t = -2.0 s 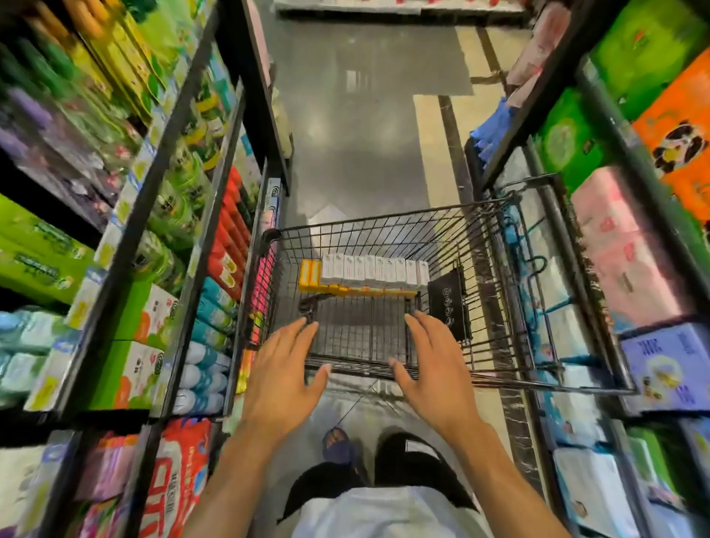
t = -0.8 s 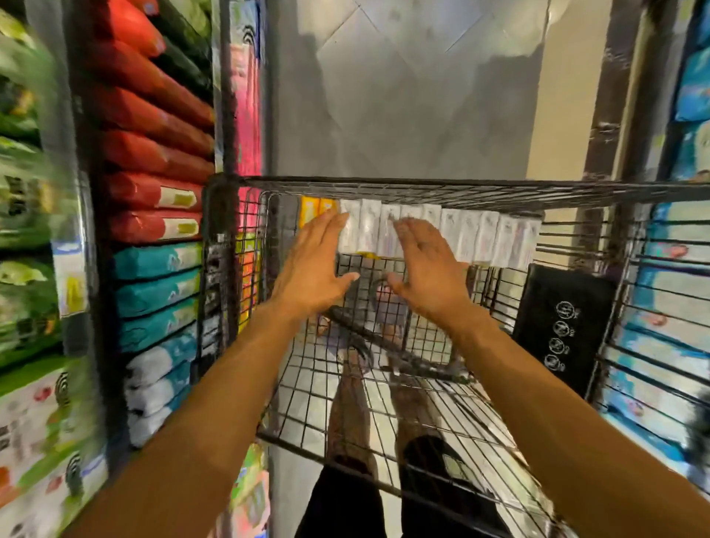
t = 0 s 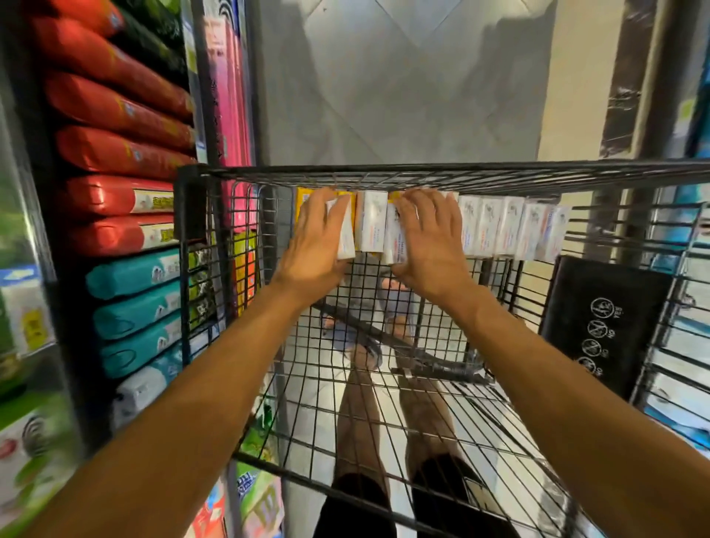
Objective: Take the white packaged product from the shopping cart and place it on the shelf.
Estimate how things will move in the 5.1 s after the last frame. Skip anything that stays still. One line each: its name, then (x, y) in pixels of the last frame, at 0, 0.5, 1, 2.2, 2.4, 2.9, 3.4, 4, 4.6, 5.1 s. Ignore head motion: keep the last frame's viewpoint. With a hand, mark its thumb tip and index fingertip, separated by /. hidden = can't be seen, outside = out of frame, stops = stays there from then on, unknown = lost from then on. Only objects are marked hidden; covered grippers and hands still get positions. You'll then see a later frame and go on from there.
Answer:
white Goat Soap box: (342, 227) (337, 263) (282, 368) outside outside outside outside outside outside outside
white Goat Soap box: (395, 233) (408, 255) (406, 362) outside outside outside outside outside outside outside
left hand: (343, 257)/(347, 196) (358, 299)/(333, 230) (293, 424)/(247, 379) outside outside outside outside outside outside outside
right hand: (392, 265)/(404, 197) (395, 297)/(416, 225) (366, 450)/(416, 324) outside outside outside outside outside outside outside

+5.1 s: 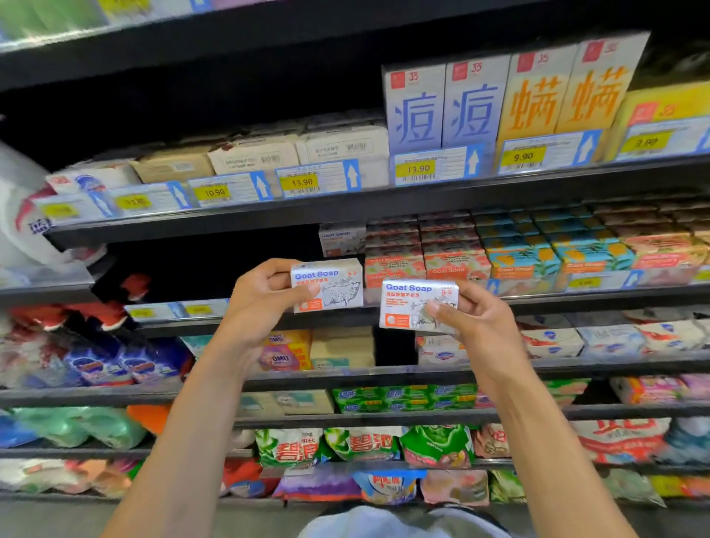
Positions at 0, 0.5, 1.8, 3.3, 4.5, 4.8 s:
white Goat Soap box: (327, 285) (326, 265) (344, 247) (339, 237) stops
white Goat Soap box: (418, 305) (409, 331) (388, 338) (330, 265) (337, 256) (337, 256)
left hand: (318, 291)/(307, 272) (314, 270)/(310, 250) (333, 255)/(327, 227) (320, 272)/(318, 248) (312, 265)/(308, 247) (301, 301)/(304, 274)
right hand: (427, 309)/(434, 289) (419, 336)/(427, 315) (399, 342)/(406, 316) (377, 295)/(379, 264) (381, 298)/(381, 263) (388, 320)/(403, 280)

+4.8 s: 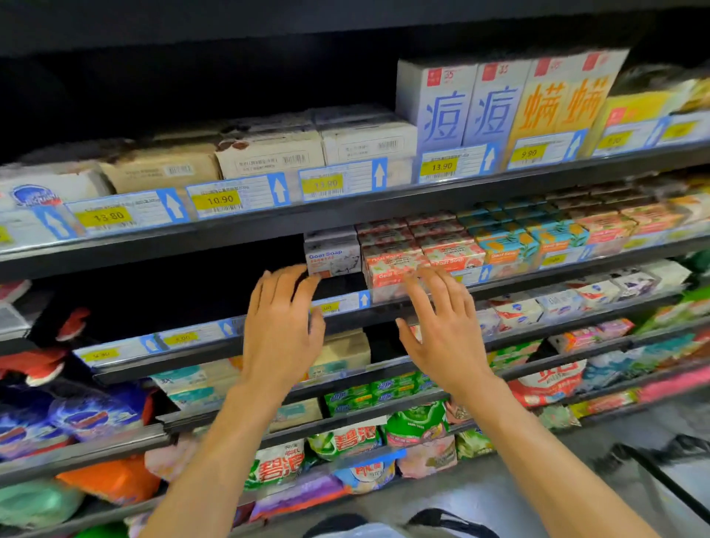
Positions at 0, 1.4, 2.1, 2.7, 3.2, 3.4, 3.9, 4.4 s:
left hand: (313, 310)/(311, 280) outside outside outside outside outside outside outside
right hand: (403, 316)/(414, 276) outside outside outside outside outside outside outside

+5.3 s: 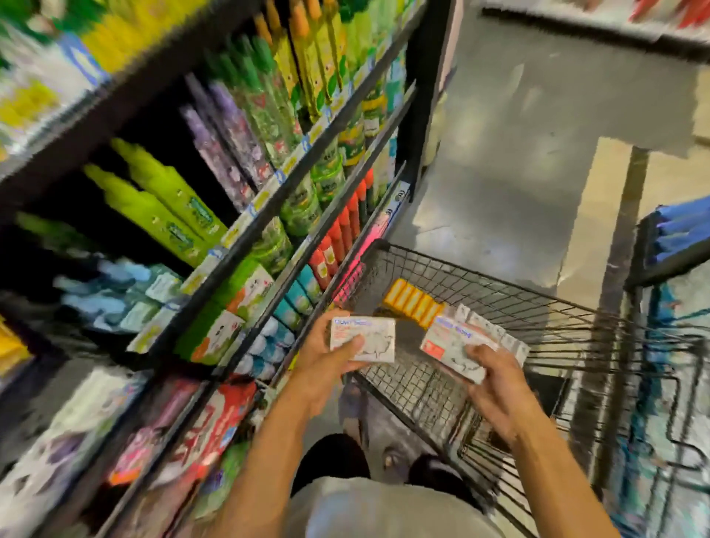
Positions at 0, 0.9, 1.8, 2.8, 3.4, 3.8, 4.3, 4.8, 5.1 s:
white Goat Soap box: (363, 339) outside hidden hidden hidden hidden hidden hidden hidden
white Goat Soap box: (458, 347) outside outside hidden hidden hidden hidden hidden hidden
left hand: (361, 345)/(352, 321) outside unknown
right hand: (461, 352)/(456, 324) outside outside unknown

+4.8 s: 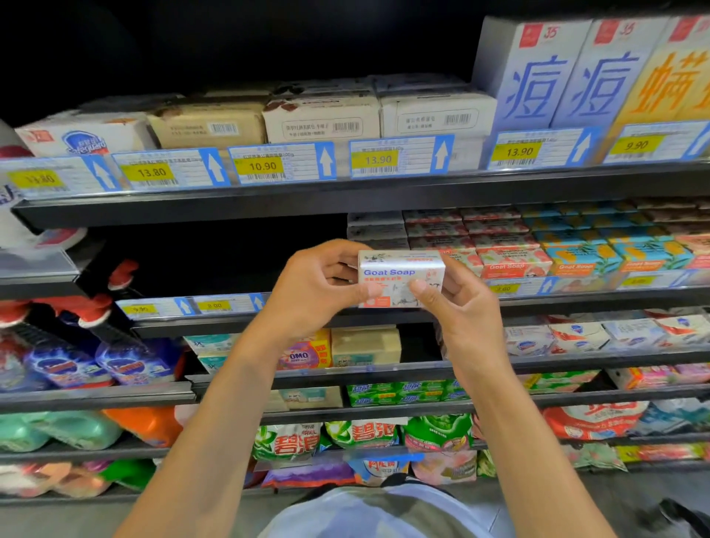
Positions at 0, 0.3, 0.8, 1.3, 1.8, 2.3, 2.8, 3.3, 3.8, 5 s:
white Goat Soap box: (401, 280) (379, 261) (377, 260) (381, 270) stops
left hand: (378, 291)/(374, 255) (358, 276)/(353, 240) (358, 273)/(352, 241) (361, 282)/(357, 257) (352, 299)/(349, 263) (471, 438)/(472, 383) outside outside outside outside
right hand: (414, 282)/(421, 255) (427, 285)/(438, 251) (429, 293)/(431, 261) (430, 294)/(431, 261) (434, 312)/(442, 268) (531, 462)/(569, 417) outside outside outside outside

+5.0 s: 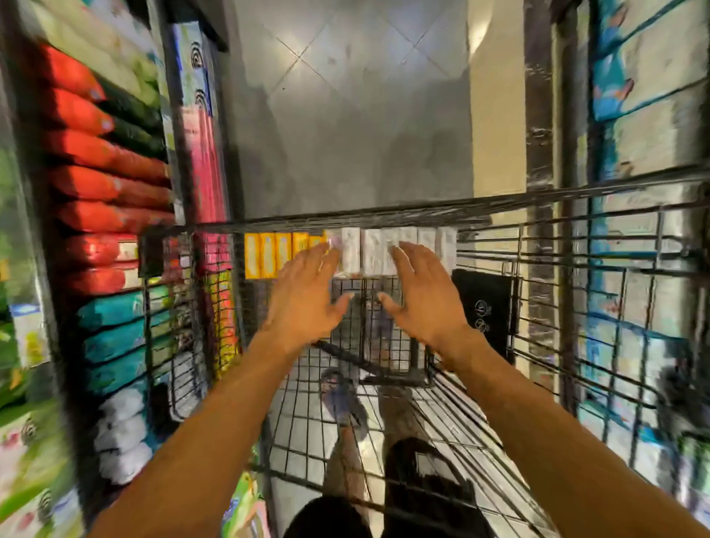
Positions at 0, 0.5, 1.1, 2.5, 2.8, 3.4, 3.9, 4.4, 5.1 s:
white Goat Soap box: (372, 251) (356, 251) (309, 297) outside outside outside outside outside outside
white Goat Soap box: (389, 250) (374, 251) (361, 293) outside outside outside outside outside outside
left hand: (352, 293)/(335, 245) (352, 262)/(352, 232) (325, 314)/(300, 271) outside outside outside outside outside outside
right hand: (380, 294)/(396, 248) (371, 273)/(378, 229) (354, 321)/(365, 265) outside outside outside outside outside outside

